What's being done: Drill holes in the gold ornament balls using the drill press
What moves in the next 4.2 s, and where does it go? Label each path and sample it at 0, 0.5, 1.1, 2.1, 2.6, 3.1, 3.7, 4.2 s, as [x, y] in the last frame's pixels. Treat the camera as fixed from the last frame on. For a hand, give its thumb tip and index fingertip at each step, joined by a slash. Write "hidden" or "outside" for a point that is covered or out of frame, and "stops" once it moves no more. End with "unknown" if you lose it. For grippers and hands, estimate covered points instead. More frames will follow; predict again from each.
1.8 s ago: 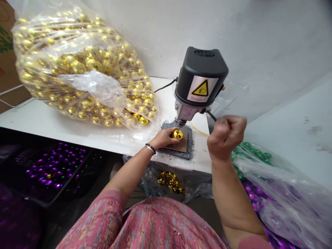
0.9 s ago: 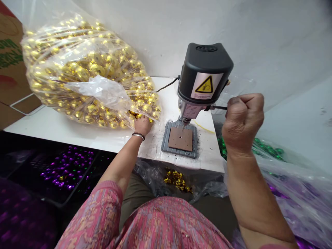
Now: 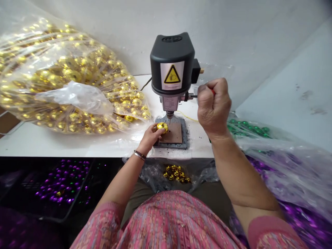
drill press lever with red knob: [199, 95] [196, 83] [200, 93] [197, 111] [199, 94] stops
gold ornament ball: [162, 128] [168, 127] [171, 128] [171, 128] [171, 130] [171, 151] hidden hidden
left hand: [165, 128]/[162, 125] [171, 131]/[167, 122] [173, 134]/[168, 122] [174, 135]/[169, 122] [173, 137]/[171, 124] [172, 160]/[173, 142] [126, 107]/[121, 100] [139, 122]/[135, 120]
right hand: [203, 85]/[202, 94] [198, 50]/[206, 61] [199, 82]/[206, 88] [197, 115]/[197, 115] [207, 80]/[206, 92] [209, 80]/[208, 90] [204, 86]/[205, 93] [205, 87]/[205, 94]

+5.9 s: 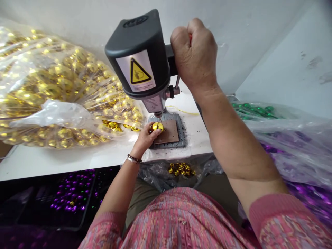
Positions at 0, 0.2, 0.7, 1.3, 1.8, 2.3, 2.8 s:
drill press lever with red knob: [179, 75] [179, 76] [179, 76] [184, 102] [183, 107] [183, 107] [180, 94]
gold ornament ball: [158, 129] [159, 127] [163, 127] [165, 127] [166, 127] [166, 127] [164, 135]
right hand: [176, 25]/[185, 42] [175, 22]/[185, 40] [172, 27]/[187, 40] [182, 104]/[184, 105] [185, 113]/[184, 111] [185, 118]/[186, 118] [186, 77]/[191, 87]

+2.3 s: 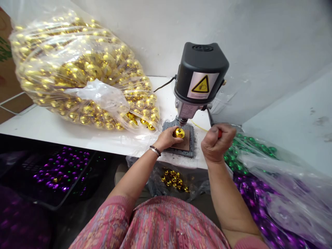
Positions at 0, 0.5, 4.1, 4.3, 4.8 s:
drill press lever with red knob: [212, 120] [220, 109] [220, 94] stops
gold ornament ball: [179, 133] [177, 140] hidden hidden hidden
left hand: [182, 141]/[180, 129] [180, 149]/[180, 134] unknown
right hand: [211, 130]/[211, 130] [233, 97]/[231, 106] [234, 64]/[238, 77] [233, 62]/[240, 77] [235, 62]/[241, 77]

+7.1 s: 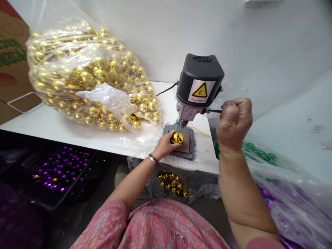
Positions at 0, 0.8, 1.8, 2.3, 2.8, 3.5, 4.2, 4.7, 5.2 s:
drill press lever with red knob: [218, 111] [218, 112] [219, 112] [218, 112] [218, 112] [219, 98] [217, 98] [218, 98] [219, 112]
gold ornament ball: hidden hidden [179, 143] [121, 148] [59, 153] hidden hidden hidden hidden
gold ornament ball: hidden hidden hidden hidden hidden [163, 135] [175, 134] [179, 134] [179, 135]
left hand: [180, 145]/[178, 133] [138, 127]/[138, 125] [165, 148]/[165, 135] [71, 143]/[71, 139] [148, 122]/[150, 116] [163, 134]/[164, 130] [176, 137]/[175, 129] [181, 140]/[179, 128] [180, 142]/[180, 129]

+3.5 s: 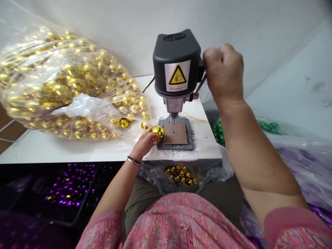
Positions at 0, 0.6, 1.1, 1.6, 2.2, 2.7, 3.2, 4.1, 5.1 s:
drill press lever with red knob: [203, 80] [201, 81] [202, 81] [205, 97] [204, 105] [202, 109] [203, 101] [203, 98] [205, 95]
gold ornament ball: [158, 132] [170, 128] [174, 128] [175, 128] [175, 129] [176, 129] [175, 129] hidden hidden
gold ornament ball: [146, 126] [146, 126] [146, 126] [146, 126] [146, 126] [146, 126] [146, 126] [147, 128] [165, 128]
left hand: [157, 132]/[158, 127] [172, 131]/[170, 123] [177, 133]/[174, 121] [177, 135]/[174, 122] [178, 136]/[174, 122] [178, 136]/[175, 123] [178, 136]/[174, 123] [144, 124]/[145, 124] unknown
right hand: [209, 50]/[216, 64] [204, 44]/[213, 60] [204, 45]/[216, 60] [208, 92]/[211, 98] [203, 107]/[205, 111] [202, 114]/[203, 115] [208, 98]/[209, 105] [208, 89]/[213, 96] [206, 87]/[209, 94]

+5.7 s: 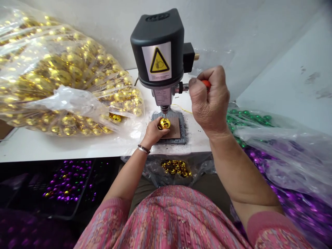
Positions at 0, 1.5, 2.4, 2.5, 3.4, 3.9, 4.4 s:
drill press lever with red knob: [192, 86] [189, 72] [191, 99] [191, 99] [190, 87] stops
gold ornament ball: hidden [169, 123] [166, 124] [165, 123] [161, 126] [158, 187] hidden
right hand: [191, 76]/[195, 85] [194, 25]/[201, 38] [191, 104]/[192, 106] [191, 105]/[192, 106] [197, 74]/[199, 85] [193, 74]/[199, 83] [193, 79]/[197, 88]

